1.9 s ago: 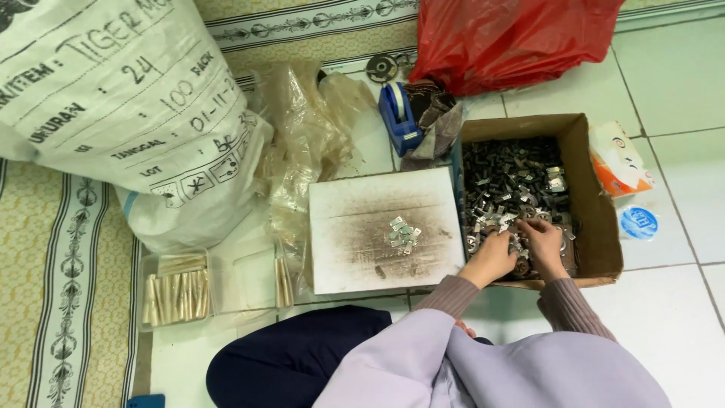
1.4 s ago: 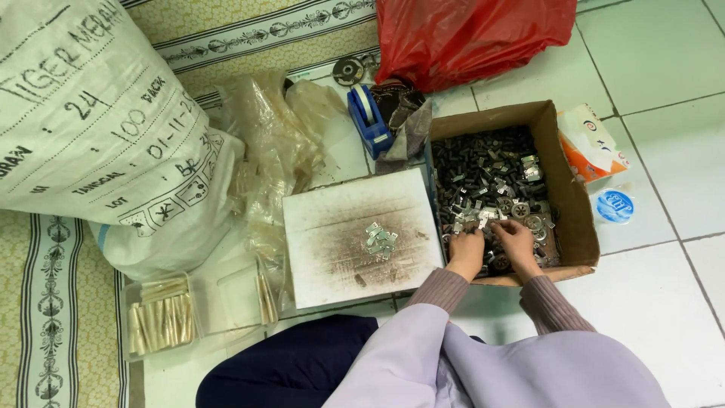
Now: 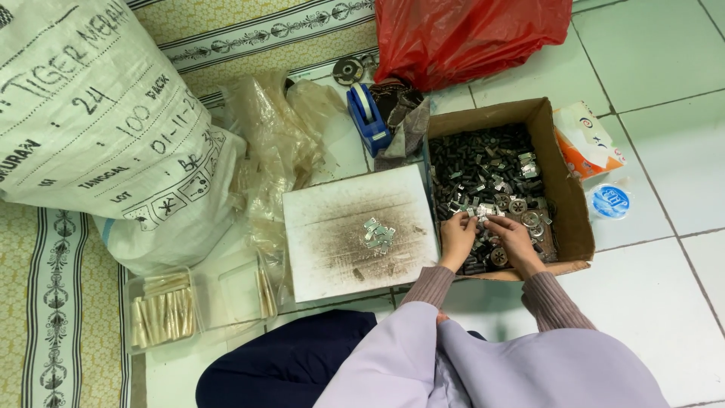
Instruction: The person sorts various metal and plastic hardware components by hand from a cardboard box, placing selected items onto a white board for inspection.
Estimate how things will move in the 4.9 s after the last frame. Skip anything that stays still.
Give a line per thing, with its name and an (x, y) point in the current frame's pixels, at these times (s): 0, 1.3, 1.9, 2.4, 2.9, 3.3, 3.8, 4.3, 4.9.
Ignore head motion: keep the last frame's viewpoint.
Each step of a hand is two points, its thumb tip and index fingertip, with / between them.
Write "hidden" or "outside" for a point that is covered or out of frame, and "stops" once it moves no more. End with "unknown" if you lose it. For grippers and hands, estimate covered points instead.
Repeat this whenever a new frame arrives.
small flat metal clip: (480, 219) (365, 237) hidden hidden hidden hidden hidden hidden hidden
small flat metal clip: hidden hidden hidden hidden hidden (477, 220) (468, 207) (423, 212) (447, 218)
left hand: (475, 218)/(471, 215) (372, 258)/(360, 254) (379, 239)/(363, 223) (470, 247)/(473, 235) (464, 248)/(468, 237) (477, 234)/(470, 219) (475, 214)/(480, 206) (422, 214)/(422, 219) (446, 224)/(439, 219)
right hand: (483, 222)/(486, 216) (381, 251)/(375, 243) (460, 211)/(460, 200) (480, 250)/(477, 224) (478, 250)/(478, 230) (482, 228)/(480, 209) (470, 208)/(470, 194) (430, 216)/(428, 205) (468, 222)/(469, 218)

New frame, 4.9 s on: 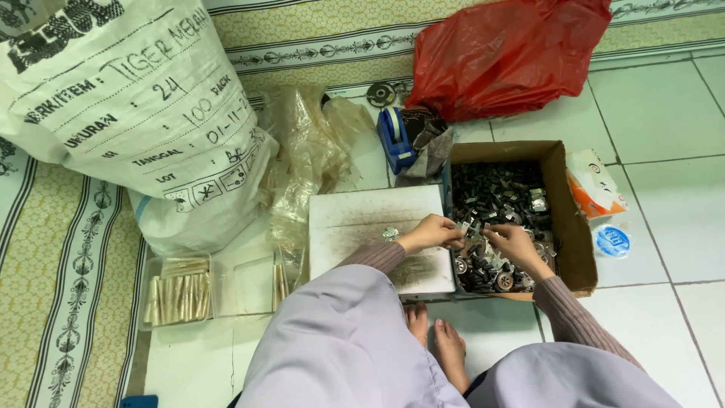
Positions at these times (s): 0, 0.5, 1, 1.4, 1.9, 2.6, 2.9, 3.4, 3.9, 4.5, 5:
small flat metal clip: (464, 228) (470, 228) (380, 228) (394, 229) (394, 230) hidden hidden hidden hidden hidden hidden
left hand: (464, 233)/(455, 229) (470, 236)/(467, 235) (375, 232)/(372, 232) (395, 231)/(391, 230) (393, 236)/(386, 238) (424, 233)/(423, 224) (461, 224)/(462, 210) (453, 250)/(450, 253) (453, 252)/(452, 251) (487, 246)/(482, 234) (482, 232)/(477, 228)
right hand: (484, 233)/(485, 231) (475, 228)/(473, 223) (386, 229)/(383, 226) (402, 232)/(402, 228) (404, 236)/(405, 229) (418, 231)/(418, 224) (469, 215)/(465, 208) (470, 260)/(471, 247) (470, 252)/(477, 245) (492, 234)/(493, 226) (495, 229)/(499, 225)

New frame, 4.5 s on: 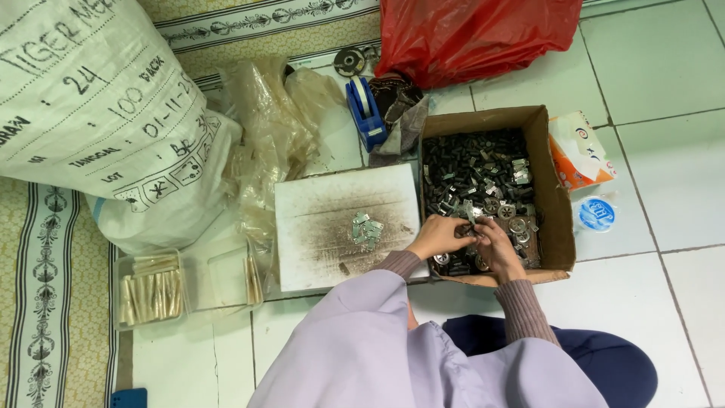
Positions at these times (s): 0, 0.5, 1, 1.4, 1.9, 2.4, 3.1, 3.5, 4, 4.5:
small flat metal clip: hidden hidden (468, 218) (397, 217) (359, 224) hidden hidden hidden hidden hidden
left hand: (471, 240)/(466, 225) (465, 224)/(461, 219) (461, 223)/(456, 217) (373, 223)/(374, 219) (353, 231)/(348, 230) (388, 209)/(382, 199) (447, 238)/(447, 228) (444, 234)/(443, 237) (465, 232)/(463, 224) (463, 223)/(464, 219)
right hand: (476, 226)/(478, 216) (480, 220)/(485, 214) (475, 212)/(474, 210) (404, 215)/(403, 212) (368, 228)/(372, 218) (425, 199)/(416, 203) (466, 255)/(472, 238) (464, 252)/(468, 240) (477, 225)/(480, 223) (485, 225)/(488, 215)

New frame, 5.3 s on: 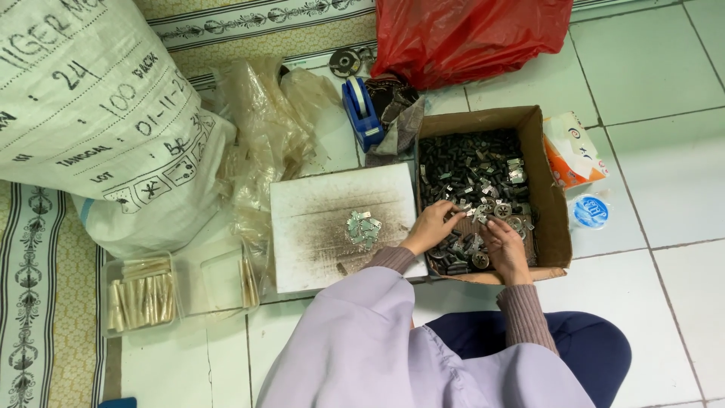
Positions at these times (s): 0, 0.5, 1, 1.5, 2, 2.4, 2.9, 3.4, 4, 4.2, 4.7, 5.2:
small flat metal clip: (469, 212) (448, 221) (352, 224) (354, 222) hidden hidden hidden hidden hidden hidden hidden hidden
left hand: (462, 213)/(457, 213) (446, 224)/(444, 227) (348, 230)/(342, 228) (344, 221)/(339, 217) (450, 227)/(455, 212) (432, 240)/(431, 229) (435, 250)/(431, 238) (434, 243)/(430, 241) (451, 224)/(450, 217) (451, 222)/(449, 222) (449, 216)/(449, 217) (454, 227)/(455, 220)
right hand: (490, 224)/(491, 217) (453, 220)/(451, 217) (358, 227)/(360, 223) (364, 211)/(364, 208) (462, 227)/(463, 218) (443, 244)/(445, 229) (439, 251)/(448, 235) (440, 252)/(446, 243) (468, 226)/(473, 218) (463, 223)/(466, 218) (472, 219)/(478, 215) (464, 221)/(465, 217)

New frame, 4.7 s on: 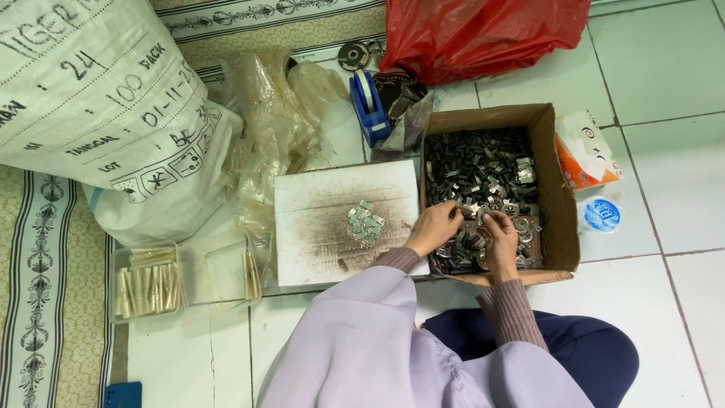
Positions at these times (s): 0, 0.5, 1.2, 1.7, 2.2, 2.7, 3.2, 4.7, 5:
small clear plastic bag: hidden hidden hidden hidden hidden hidden (250, 198) (298, 189) (215, 223)
small flat metal clip: hidden (471, 216) (454, 214) (372, 220) (356, 224) hidden hidden hidden hidden
left hand: (460, 212)/(459, 213) (464, 223)/(466, 216) (450, 214)/(448, 212) (364, 224)/(363, 222) (355, 235)/(347, 234) (261, 208)/(254, 199) (243, 206)/(243, 202) (302, 212)/(296, 208) (177, 225)/(164, 224)
right hand: (483, 215)/(490, 211) (475, 217)/(476, 213) (457, 220)/(457, 213) (381, 222)/(379, 218) (368, 232)/(366, 219) (304, 216)/(305, 207) (256, 200)/(255, 193) (322, 198)/(321, 196) (320, 223)/(315, 210)

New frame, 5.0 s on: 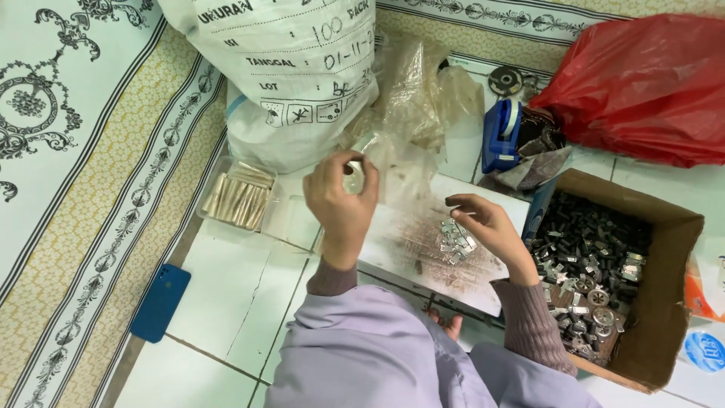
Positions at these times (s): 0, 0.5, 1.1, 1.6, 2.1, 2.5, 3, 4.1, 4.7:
small clear plastic bag: (397, 172) (390, 192) (411, 202) (415, 206) (402, 207) (406, 175) (419, 200) (453, 216) (461, 210)
small bunch of metal clips: hidden (455, 230) (485, 220) (484, 220) (489, 209) (505, 211) (491, 214) (465, 203) (474, 199)
left hand: (363, 159)/(360, 154) (430, 198)/(429, 192) (463, 226)/(461, 220) (466, 222)/(464, 217) (453, 204)/(448, 199) (400, 163)/(395, 158) (446, 204)/(446, 196) (466, 213)/(463, 204) (461, 209)/(458, 201)
right hand: (453, 214)/(449, 200) (459, 237)/(455, 225) (487, 226)/(489, 214) (479, 224)/(482, 211) (491, 214)/(493, 200) (510, 215)/(514, 204) (498, 217)/(502, 206) (481, 218)/(468, 189) (478, 205)/(474, 189)

